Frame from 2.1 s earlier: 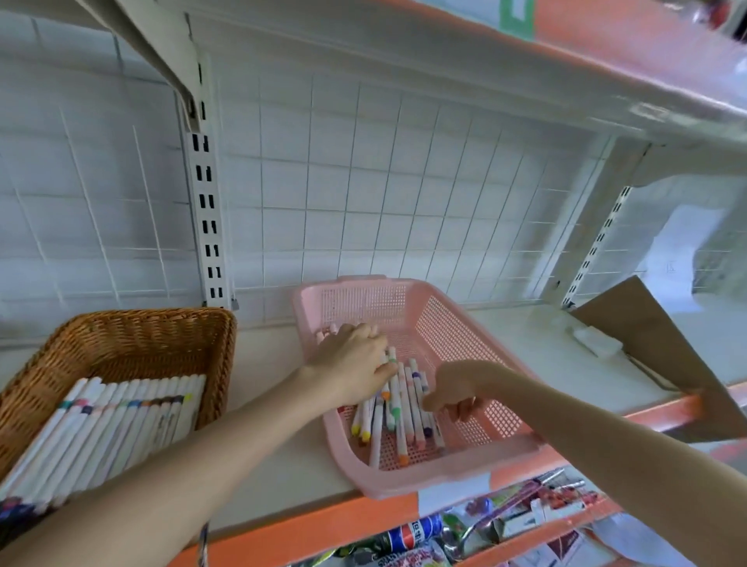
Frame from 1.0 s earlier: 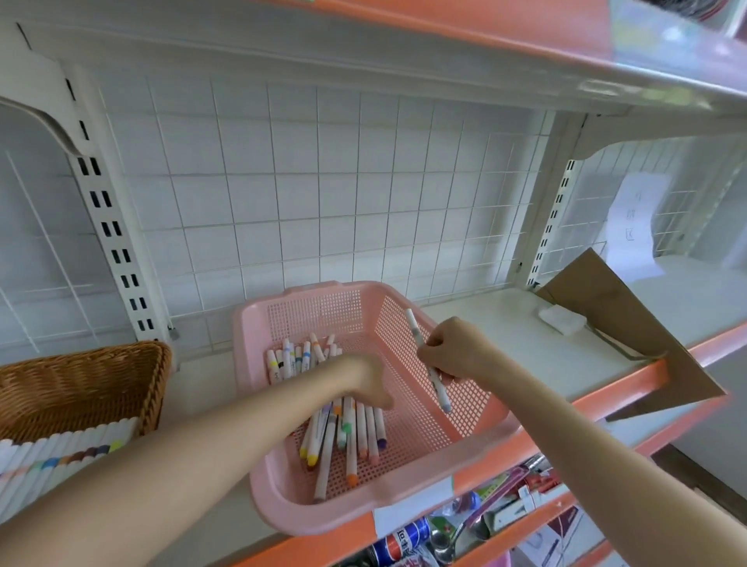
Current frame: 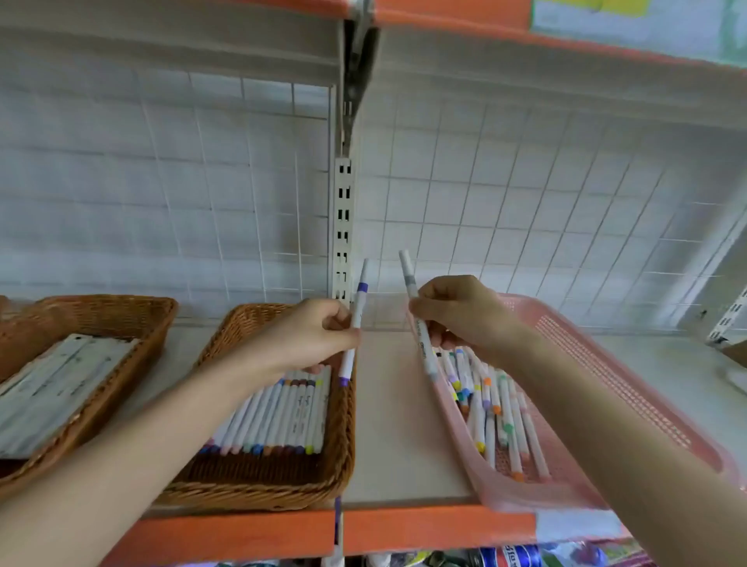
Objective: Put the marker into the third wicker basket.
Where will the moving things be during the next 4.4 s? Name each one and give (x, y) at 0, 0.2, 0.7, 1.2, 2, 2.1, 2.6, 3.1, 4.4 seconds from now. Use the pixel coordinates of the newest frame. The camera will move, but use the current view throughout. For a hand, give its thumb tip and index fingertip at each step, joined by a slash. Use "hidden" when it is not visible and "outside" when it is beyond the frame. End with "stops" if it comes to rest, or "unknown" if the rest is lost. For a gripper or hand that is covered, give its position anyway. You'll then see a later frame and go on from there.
white marker with gray band: (418, 313) (315, 340) (238, 394) (232, 405) (232, 405) (232, 405) (232, 405) hidden hidden
white marker with purple band: (354, 324) (252, 339) (171, 374) (182, 375) (252, 393) stops
white marker with pink band: (530, 430) (530, 430) (530, 430) (530, 430) (530, 430) (530, 430) (530, 430) (530, 430) (596, 379)
left hand: (363, 332)/(361, 336) (259, 347)/(256, 354) (176, 379)/(169, 390) (187, 380)/(180, 391) (215, 390)/(224, 354) (214, 394)/(223, 356) (223, 385)/(230, 351) (416, 350)/(412, 322) (538, 411)/(515, 404)
right hand: (410, 307)/(422, 317) (309, 328)/(314, 337) (240, 385)/(245, 394) (231, 354)/(221, 373) (253, 377)/(251, 385) (248, 379)/(248, 386) (259, 373)/(260, 387) (486, 343)/(487, 327) (599, 394)/(601, 395)

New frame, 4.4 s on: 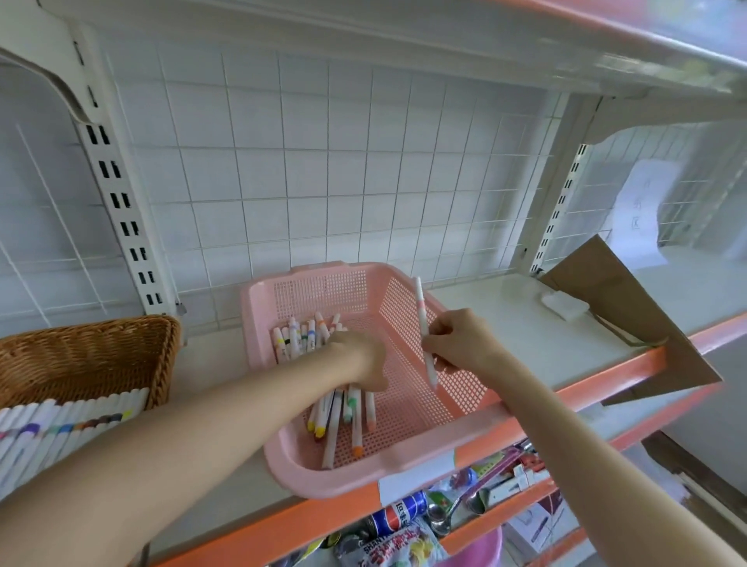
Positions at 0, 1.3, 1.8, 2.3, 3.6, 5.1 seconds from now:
white marker with pink band: (425, 333) (73, 348) outside outside (18, 472) hidden
white marker with pale pink band: (369, 395) (16, 362) outside outside (38, 456) hidden
white marker with green band: (349, 395) hidden hidden hidden hidden (384, 366)
left hand: (385, 375)/(361, 375) (28, 343)/(25, 366) outside outside (4, 528)/(33, 466) (328, 342)/(319, 337)
right hand: (431, 346)/(430, 348) (121, 340)/(114, 349) (25, 441)/(23, 447) (34, 453)/(33, 465) (36, 463)/(39, 469) (380, 378)/(386, 382)

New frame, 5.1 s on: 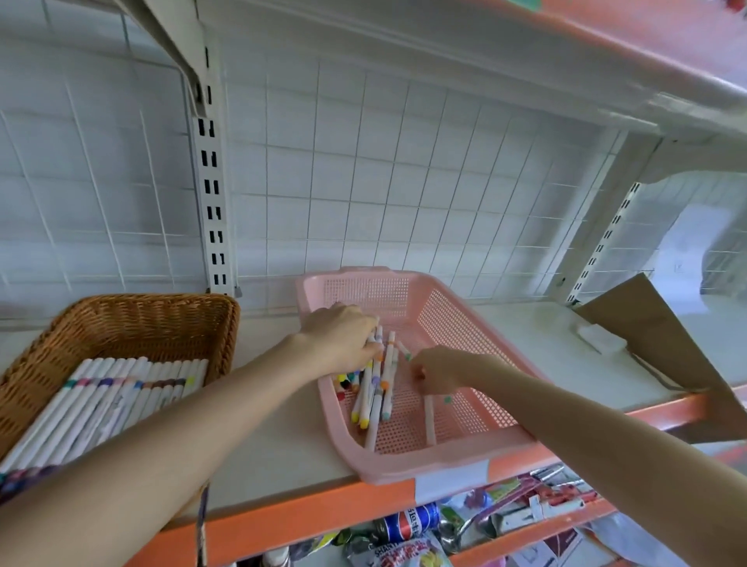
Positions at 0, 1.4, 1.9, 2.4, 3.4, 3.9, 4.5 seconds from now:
white marker with green band: (424, 372) (347, 296) (154, 380) (120, 413) stops
white marker with orange band: (428, 409) (273, 295) (39, 376) (11, 403) (132, 397) (127, 408) (127, 408)
left hand: (378, 340)/(367, 335) (285, 284)/(277, 297) (65, 356)/(41, 377) (46, 380)/(24, 400) (97, 406)/(110, 373) (94, 395)/(114, 353) (336, 336)/(337, 313)
right hand: (420, 383)/(423, 388) (343, 298)/(358, 305) (159, 379)/(155, 384) (128, 404)/(132, 408) (142, 401)/(144, 414) (152, 359)/(165, 361) (405, 361)/(412, 364)

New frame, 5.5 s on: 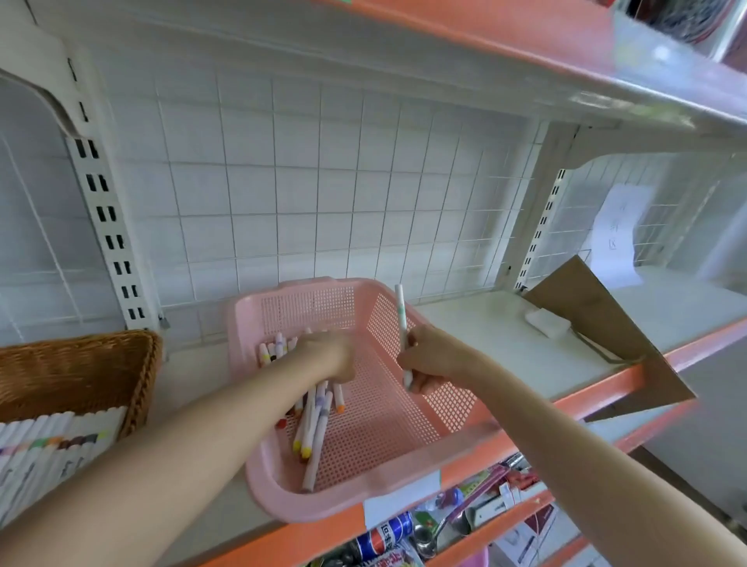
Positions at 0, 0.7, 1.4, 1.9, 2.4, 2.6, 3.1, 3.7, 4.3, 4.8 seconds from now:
white marker with mint green band: (404, 336) (390, 316) (18, 443) (9, 486) outside outside outside hidden hidden hidden
white marker with orange band: (335, 380) (336, 323) outside outside outside outside (32, 467) (13, 507) hidden hidden
white marker with lavender band: hidden hidden hidden hidden hidden hidden hidden hidden (331, 426) (352, 396)
left hand: (349, 364)/(344, 364) (338, 335)/(331, 350) outside outside outside (3, 459)/(11, 447) outside/(12, 431) (89, 396)/(95, 359) (269, 338)/(260, 331) (325, 320)/(308, 336)
right hand: (409, 362)/(406, 367) (387, 336)/(385, 323) (63, 423)/(53, 438) (63, 456)/(57, 459) outside (31, 405)/(18, 435) (93, 434)/(77, 452) (209, 321)/(215, 330) (334, 379)/(339, 384) (359, 393)/(356, 393)

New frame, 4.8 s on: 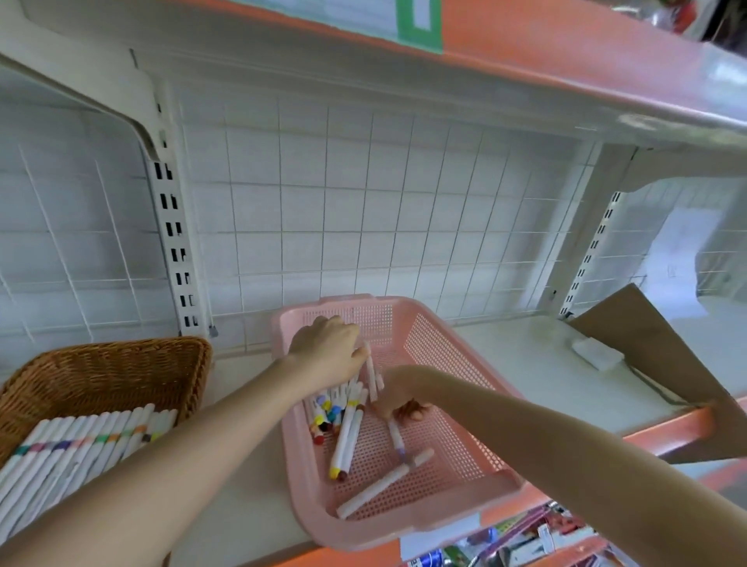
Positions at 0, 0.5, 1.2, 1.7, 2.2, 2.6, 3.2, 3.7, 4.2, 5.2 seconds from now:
white marker with lavender band: (389, 419) (451, 374) (413, 352) (204, 372) (175, 397) (179, 399) (166, 411) (148, 471) (159, 456) (159, 456)
white marker with orange band: (371, 374) (370, 384) (341, 333) (121, 430) (138, 461) (145, 462) stops
left hand: (366, 339)/(348, 354) (378, 367)/(373, 371) (347, 338)/(339, 346) (126, 433)/(103, 448) (139, 452)/(131, 440) (126, 531)/(155, 435) (119, 518)/(142, 427) (18, 499)/(37, 428) (42, 474)/(60, 410) (351, 374)/(339, 365)
right hand: (395, 415)/(393, 415) (449, 379)/(449, 390) (414, 355)/(412, 360) (214, 372)/(209, 381) (180, 397)/(171, 407) (179, 400)/(174, 408) (162, 411)/(155, 422) (155, 444)/(143, 457) (114, 417)/(139, 395) (364, 428)/(354, 417)

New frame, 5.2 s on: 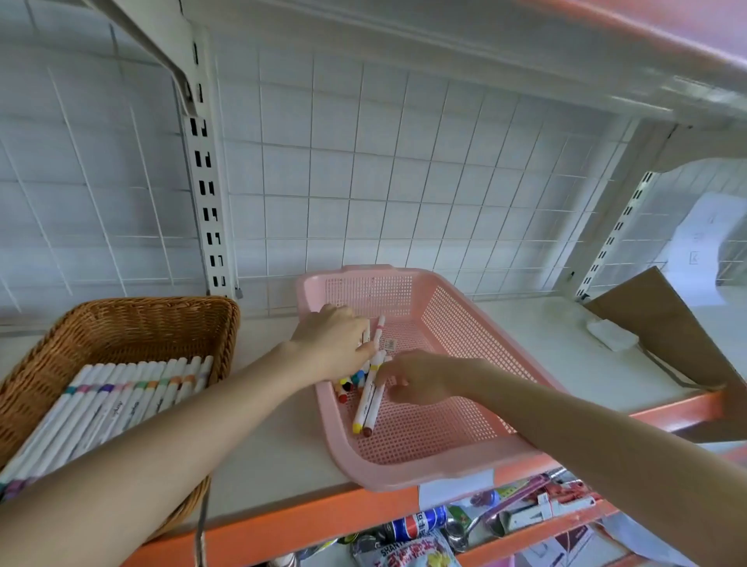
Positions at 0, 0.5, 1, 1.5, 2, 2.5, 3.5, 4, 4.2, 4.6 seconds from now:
white marker with brown band: (376, 403) (466, 406) (468, 356) (462, 345) (283, 304) (36, 397) hidden hidden hidden hidden
white marker with yellow band: hidden hidden (380, 401) (387, 378) (204, 323) outside outside (37, 417) (30, 426) (30, 397)
white marker with yellow band: (368, 394) (371, 392) (391, 397) (383, 379) stops
left hand: (376, 338)/(363, 330) (386, 367)/(377, 364) (388, 397)/(381, 388) (395, 376)/(379, 376) (238, 309)/(227, 313) (16, 381)/outside (33, 373)/(2, 375) outside/(9, 374) outside/(17, 376) (212, 342)/(217, 313)
right hand: (386, 389)/(375, 380) (447, 378)/(439, 380) (444, 344)/(440, 347) (452, 348)/(440, 347) (299, 294)/(297, 297) (96, 370)/(90, 377) (23, 352)/(20, 373) (79, 365)/(72, 390) (82, 362)/(80, 385) (294, 299)/(296, 298)

